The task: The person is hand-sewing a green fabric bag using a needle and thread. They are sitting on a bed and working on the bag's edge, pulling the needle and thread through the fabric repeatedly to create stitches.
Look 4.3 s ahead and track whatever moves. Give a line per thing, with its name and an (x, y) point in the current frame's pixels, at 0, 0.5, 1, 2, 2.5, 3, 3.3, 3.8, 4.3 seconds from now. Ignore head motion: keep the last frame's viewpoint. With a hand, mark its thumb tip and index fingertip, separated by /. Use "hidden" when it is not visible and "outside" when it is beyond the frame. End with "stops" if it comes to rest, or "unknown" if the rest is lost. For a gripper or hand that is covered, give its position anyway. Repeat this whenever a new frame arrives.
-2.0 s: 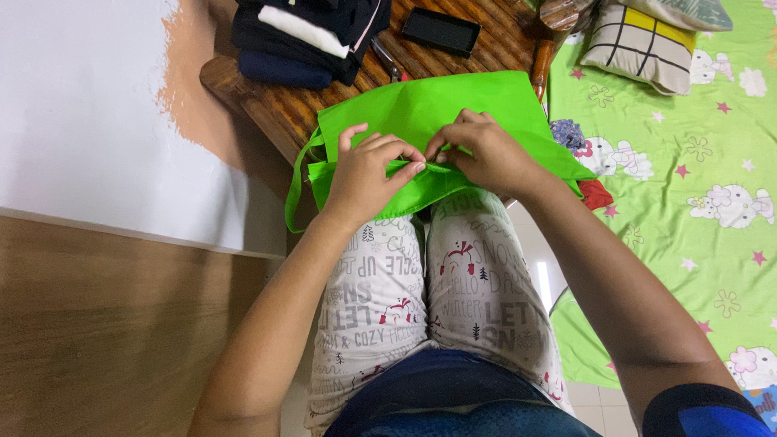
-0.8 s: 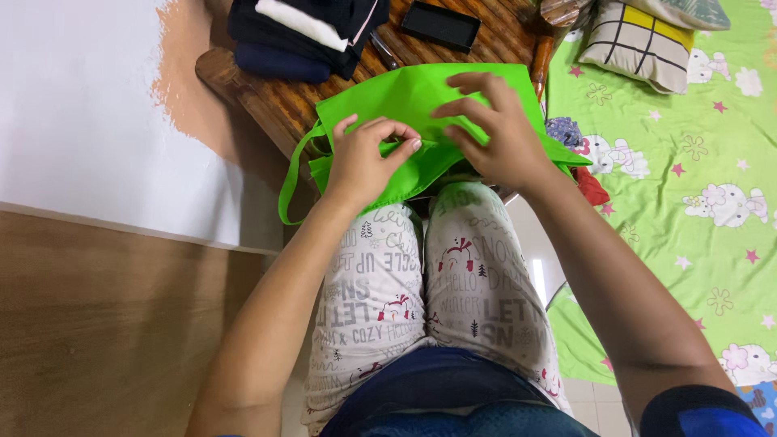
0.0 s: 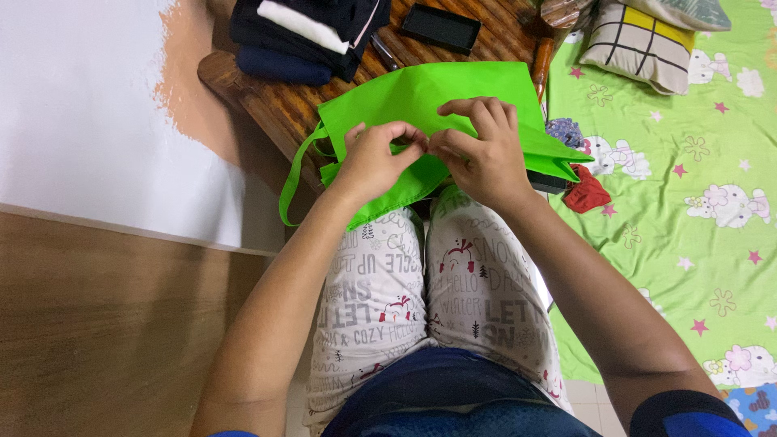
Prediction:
green fabric bag: (431, 119) (434, 115) (437, 103) (425, 107) (426, 106) (427, 108) (441, 117) (443, 119) (444, 138)
sewing needle with thread: hidden (478, 117) (460, 157) (534, 116) (522, 126) (477, 142) (455, 162) (450, 149) (453, 139)
left hand: (426, 147)/(424, 146) (422, 124)/(416, 125) (422, 107)/(415, 109) (412, 137)/(408, 141) (411, 137)/(408, 141) (411, 136)/(405, 137) (430, 136)/(424, 133) (434, 141)/(428, 135) (424, 151)/(424, 133)
right hand: (438, 151)/(438, 145) (480, 122)/(483, 123) (462, 175)/(455, 176) (542, 135)/(540, 129) (527, 150)/(523, 142) (491, 146)/(485, 145) (463, 158)/(467, 156) (462, 154)/(464, 148) (473, 138)/(468, 133)

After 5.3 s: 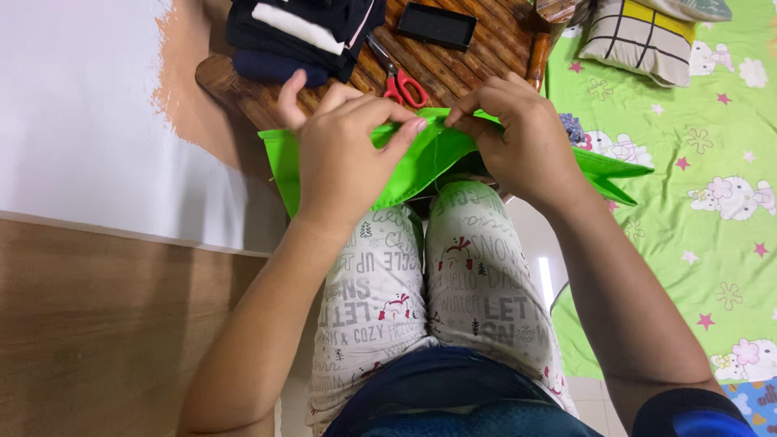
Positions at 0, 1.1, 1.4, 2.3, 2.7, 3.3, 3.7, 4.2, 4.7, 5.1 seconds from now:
green fabric bag: (437, 146) (437, 142) (437, 144) (448, 137) (451, 138) (453, 138) (454, 126) (450, 129) (444, 126) (442, 124)
sewing needle with thread: (442, 126) (459, 116) (447, 128) (453, 123) (454, 125) (455, 124) (458, 134) (462, 142) (458, 148) (456, 152)
left hand: (423, 122)/(407, 126) (417, 128)/(408, 131) (422, 125)/(413, 129) (436, 125)/(429, 129) (439, 126)/(432, 130) (444, 125)/(434, 129) (453, 133)/(444, 134) (451, 151)/(455, 144) (438, 152)/(442, 140) (444, 154)/(446, 145)
right hand: (465, 125)/(459, 120) (471, 116)/(471, 113) (458, 134)/(462, 130) (465, 132)/(469, 128) (466, 134)/(470, 132) (464, 133)/(468, 133) (462, 140)/(464, 138) (465, 143)/(462, 143) (459, 162)/(460, 146) (461, 158)/(462, 156)

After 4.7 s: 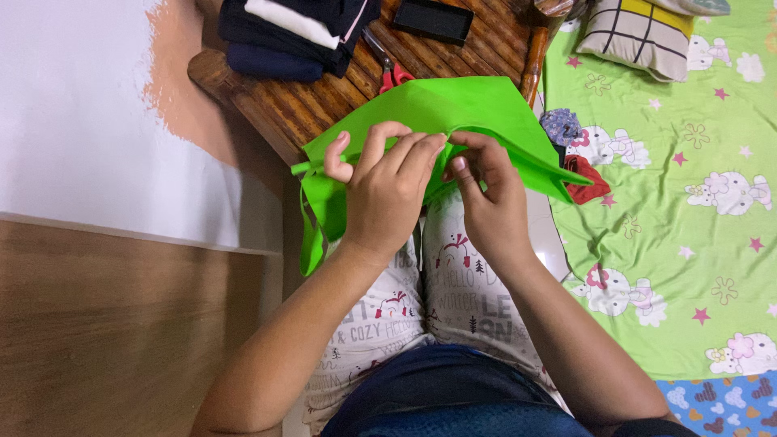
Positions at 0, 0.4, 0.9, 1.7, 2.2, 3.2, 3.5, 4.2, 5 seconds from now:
green fabric bag: (439, 124) (437, 122) (434, 122) (427, 122) (425, 119) (430, 159) (430, 160) (437, 145) (428, 141)
sewing needle with thread: (455, 146) (452, 150) (448, 145) (449, 125) (447, 110) (438, 122) (441, 92) (506, 22) (521, 22)
left hand: (433, 151)/(437, 139) (439, 153)/(442, 144) (434, 153)/(436, 140) (434, 142)/(435, 134) (435, 144)/(438, 135) (416, 138)/(421, 131) (415, 147)/(419, 142) (407, 188)/(420, 183) (403, 202)/(413, 199)
right hand: (456, 160)/(456, 144) (458, 156)/(458, 154) (452, 152)/(453, 149) (449, 147)/(446, 151) (456, 137)/(452, 142) (443, 118)/(453, 118) (446, 95)/(443, 98) (524, 20)/(532, 30) (559, 38)/(554, 44)

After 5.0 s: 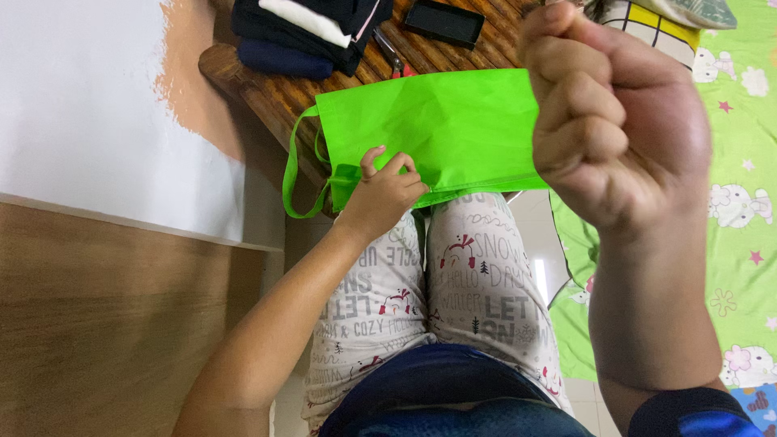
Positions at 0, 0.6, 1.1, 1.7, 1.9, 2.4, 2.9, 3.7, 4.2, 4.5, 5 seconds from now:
sewing needle with thread: (546, 4) (479, 84) (449, 119) (452, 122) (450, 122) (452, 123) (450, 130) (443, 142) (442, 138) (436, 132) (473, 132)
left hand: (413, 197)/(423, 193) (423, 163)/(425, 156) (426, 135)/(428, 130) (419, 137)/(429, 130) (421, 137)/(429, 130) (421, 139)/(431, 131) (438, 135)/(439, 129) (442, 140)/(436, 132) (442, 135)/(435, 126) (435, 134)/(435, 125) (429, 112)/(422, 110)
right hand: (583, 20)/(580, 24) (520, 60)/(517, 76) (465, 108)/(467, 102) (464, 117)/(464, 113) (464, 118)/(464, 114) (465, 120)/(465, 115) (472, 120)/(465, 120) (464, 131)/(458, 131) (452, 135)/(453, 129) (453, 143)/(452, 134) (469, 134)/(478, 128)

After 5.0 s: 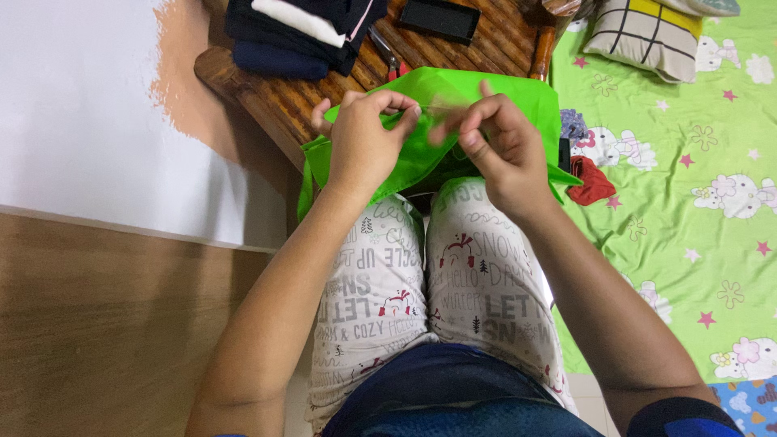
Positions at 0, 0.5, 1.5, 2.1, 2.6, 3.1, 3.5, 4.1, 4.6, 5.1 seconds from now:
green fabric bag: (435, 131) (438, 108) (439, 121) (439, 131) (440, 136) (440, 135) (440, 138) (443, 129) (456, 127) (459, 124)
sewing needle with thread: (461, 131) (473, 127) (444, 106) (447, 95) (446, 93) (444, 93) (441, 98) (450, 101) (480, 106) (475, 104)
left hand: (420, 112)/(413, 111) (409, 117)/(405, 120) (430, 112)/(427, 102) (420, 111)/(414, 110) (420, 101)/(411, 108) (427, 91)/(420, 100) (421, 105)/(415, 104) (424, 91)/(418, 94) (449, 90)/(439, 89) (448, 94)/(442, 91)
right hand: (458, 133)/(467, 127) (491, 148)/(485, 137) (455, 119)/(457, 112) (468, 102)/(466, 99) (460, 102)/(464, 100) (462, 102)/(460, 98) (456, 107)/(455, 100) (465, 108)/(468, 100) (487, 112)/(492, 113) (488, 113)/(491, 109)

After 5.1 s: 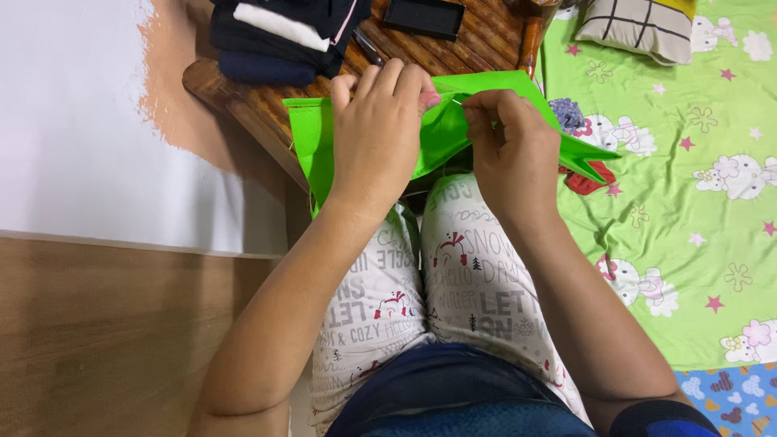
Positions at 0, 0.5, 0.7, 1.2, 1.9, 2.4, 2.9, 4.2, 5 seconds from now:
sewing needle with thread: (458, 103) (455, 105) (456, 105) (458, 112) (465, 118) (461, 122) (460, 122) (459, 120) (444, 129)
left hand: (430, 94)/(424, 92) (435, 93)/(424, 93) (439, 98)/(426, 97) (448, 103)/(436, 104) (452, 130)/(454, 121) (441, 139)/(451, 122) (436, 130)/(436, 122) (437, 134)/(447, 117) (419, 125)/(432, 112)
right hand: (472, 112)/(474, 107) (468, 114)/(470, 108) (468, 115)/(470, 109) (465, 115)/(464, 118) (470, 120)/(467, 121) (465, 123)/(465, 124) (453, 126)/(456, 121) (463, 124)/(462, 124) (448, 140)/(449, 138)

